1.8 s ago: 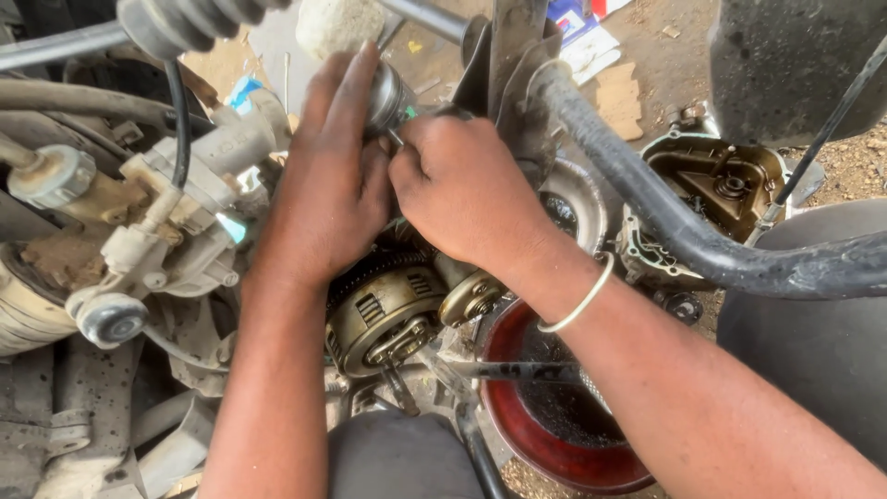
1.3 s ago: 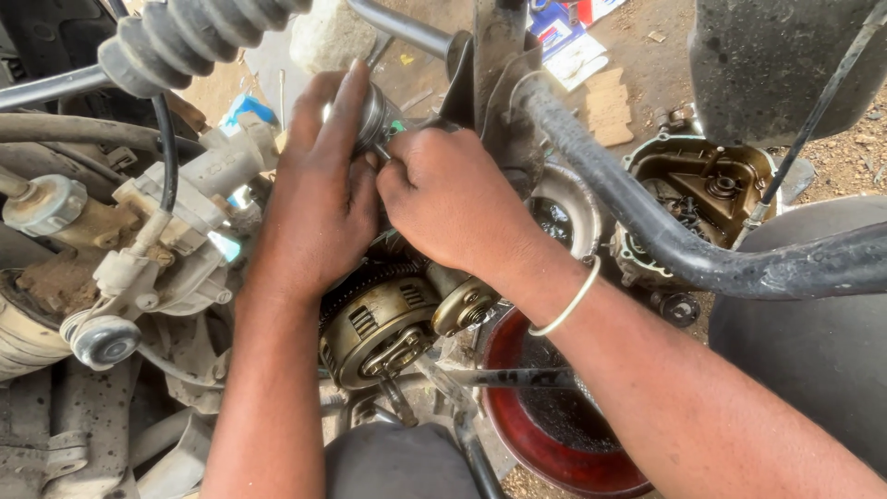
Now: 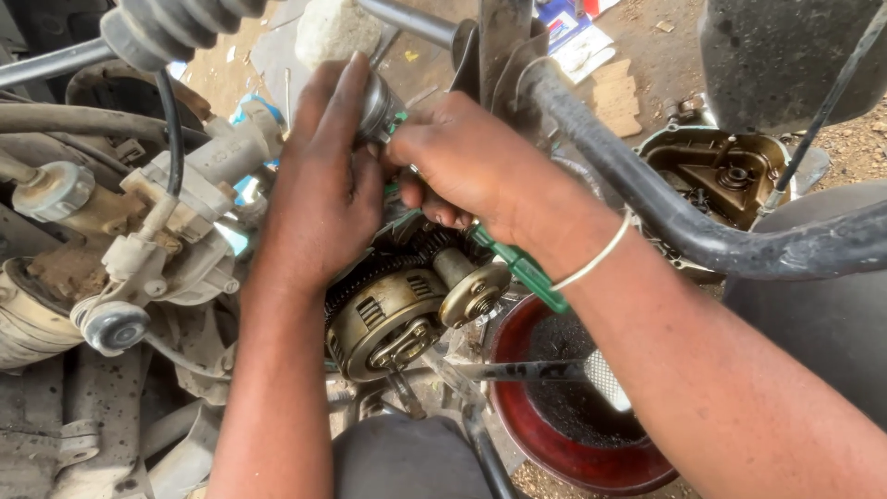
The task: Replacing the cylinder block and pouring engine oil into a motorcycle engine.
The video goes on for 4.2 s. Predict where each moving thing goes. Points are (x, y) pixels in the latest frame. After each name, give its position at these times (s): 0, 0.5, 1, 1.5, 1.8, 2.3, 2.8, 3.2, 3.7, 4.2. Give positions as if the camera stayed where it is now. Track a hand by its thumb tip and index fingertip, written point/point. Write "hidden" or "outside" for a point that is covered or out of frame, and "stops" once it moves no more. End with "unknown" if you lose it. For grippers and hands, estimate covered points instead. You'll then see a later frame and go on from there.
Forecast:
green-handled screwdriver with yellow shaft: (502, 252) (490, 245) (469, 235) (491, 278) (451, 287) (374, 304) (337, 313) (382, 348) (286, 417) hidden
left hand: (355, 154)/(357, 56) (358, 150)/(359, 52) (353, 150)/(360, 50) (356, 156)/(352, 49) (360, 160)/(351, 52) (364, 153)/(351, 53) (366, 155)/(353, 52) (369, 155)/(359, 54) (365, 150)/(347, 50) (389, 143)/(385, 58)
right hand: (393, 147)/(387, 173) (393, 148)/(390, 170) (395, 144)/(399, 161) (422, 126)/(418, 136) (421, 154)/(421, 147) (406, 150)/(398, 160) (397, 150)/(397, 161) (405, 146)/(407, 154) (426, 149)/(426, 155) (490, 301)/(488, 304)

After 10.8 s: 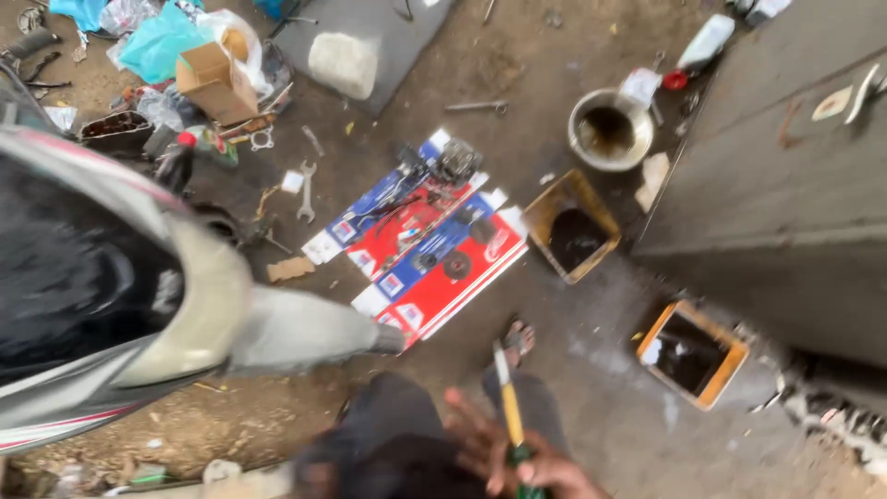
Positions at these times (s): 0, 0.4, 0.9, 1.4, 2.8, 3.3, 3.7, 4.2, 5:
green-handled screwdriver with yellow shaft: (514, 423) (531, 358) (620, 192) (618, 4) (292, 71) (292, 71) (292, 71) (292, 71) hidden
dark grey rag: hidden hidden (380, 164) (421, 143) (446, 8) outside outside outside outside
left hand: (431, 482)/(409, 431) (507, 408)/(495, 365) (384, 144)/(396, 154) (426, 124)/(416, 159) outside/(445, 15) outside outside outside outside
right hand: (527, 460)/(497, 474) (608, 308)/(588, 344) (636, 73)/(608, 87) outside outside outside outside outside outside

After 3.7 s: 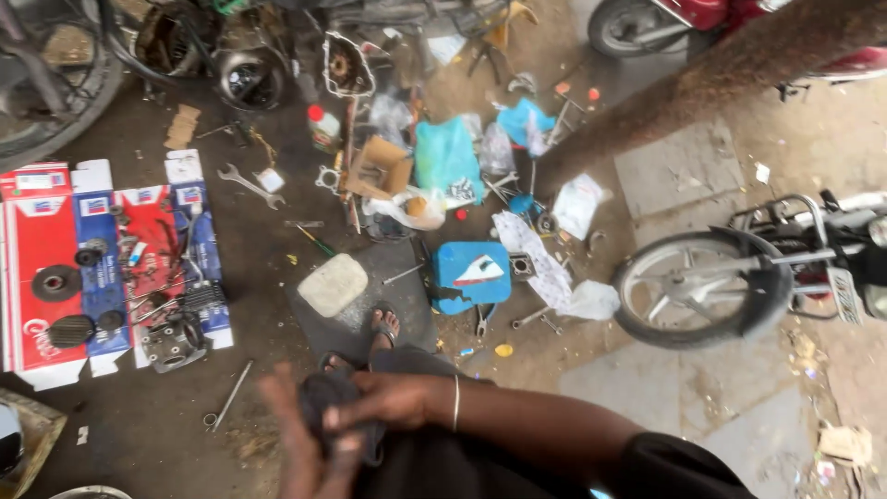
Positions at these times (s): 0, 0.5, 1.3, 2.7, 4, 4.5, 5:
dark grey rag: (333, 408) (327, 444) outside hidden hidden hidden hidden
left hand: (352, 431)/(280, 381) (238, 474)/(251, 412) outside unknown
right hand: (338, 393)/(317, 397) (334, 475)/(324, 439) (375, 331)/(367, 332) outside outside outside outside

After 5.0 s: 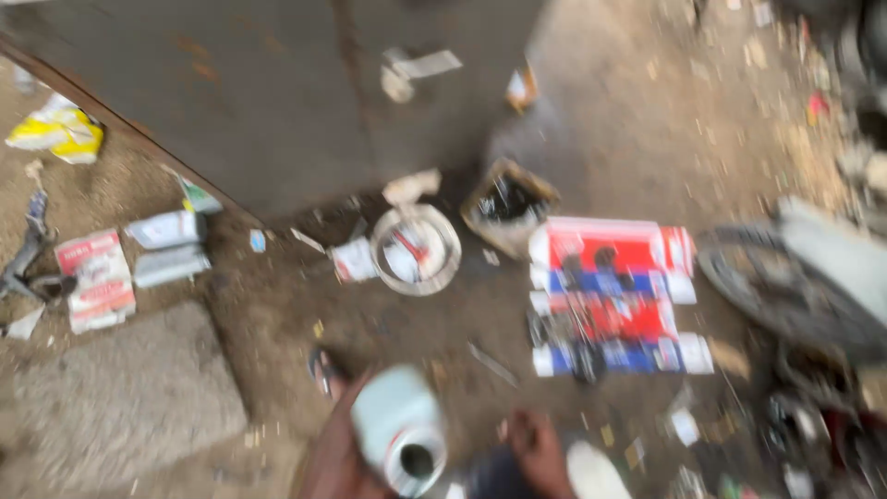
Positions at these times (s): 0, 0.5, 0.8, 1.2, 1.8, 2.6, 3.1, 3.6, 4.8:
grey-green engine oil bottle: (393, 458) outside hidden outside outside outside outside outside outside
right hand: (509, 433)/(518, 417) outside outside outside outside outside unknown

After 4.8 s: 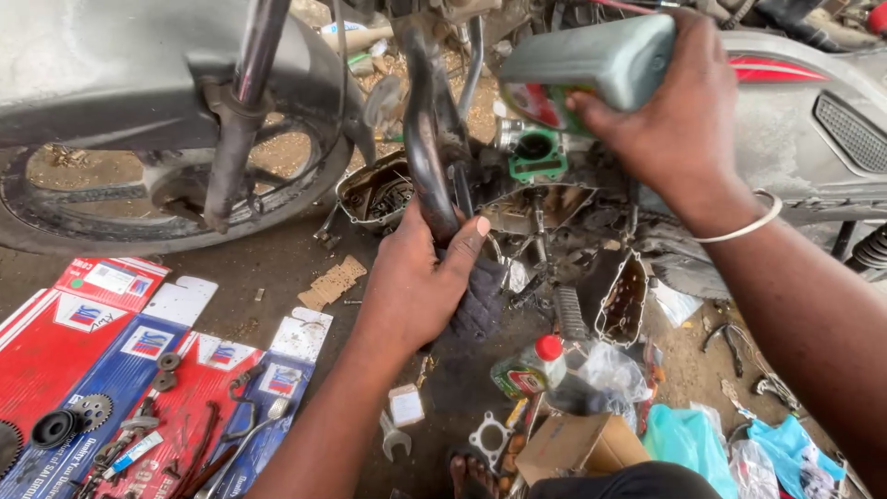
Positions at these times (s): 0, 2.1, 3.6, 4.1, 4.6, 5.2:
dark grey rag: (478, 298) (478, 292) (473, 298) (471, 302) (475, 309) (446, 426)
grey-green engine oil bottle: (589, 69) (523, 82) (523, 91) (541, 92) (565, 93) (611, 329)
left hand: (482, 224)/(454, 220) (487, 219)/(469, 223) (483, 225)/(463, 226) (481, 232)/(460, 230) (484, 235)/(468, 236) (451, 351)/(419, 326)
right hand: (588, 112)/(671, 30) (572, 76)/(587, 78) (550, 167)/(564, 169) unknown

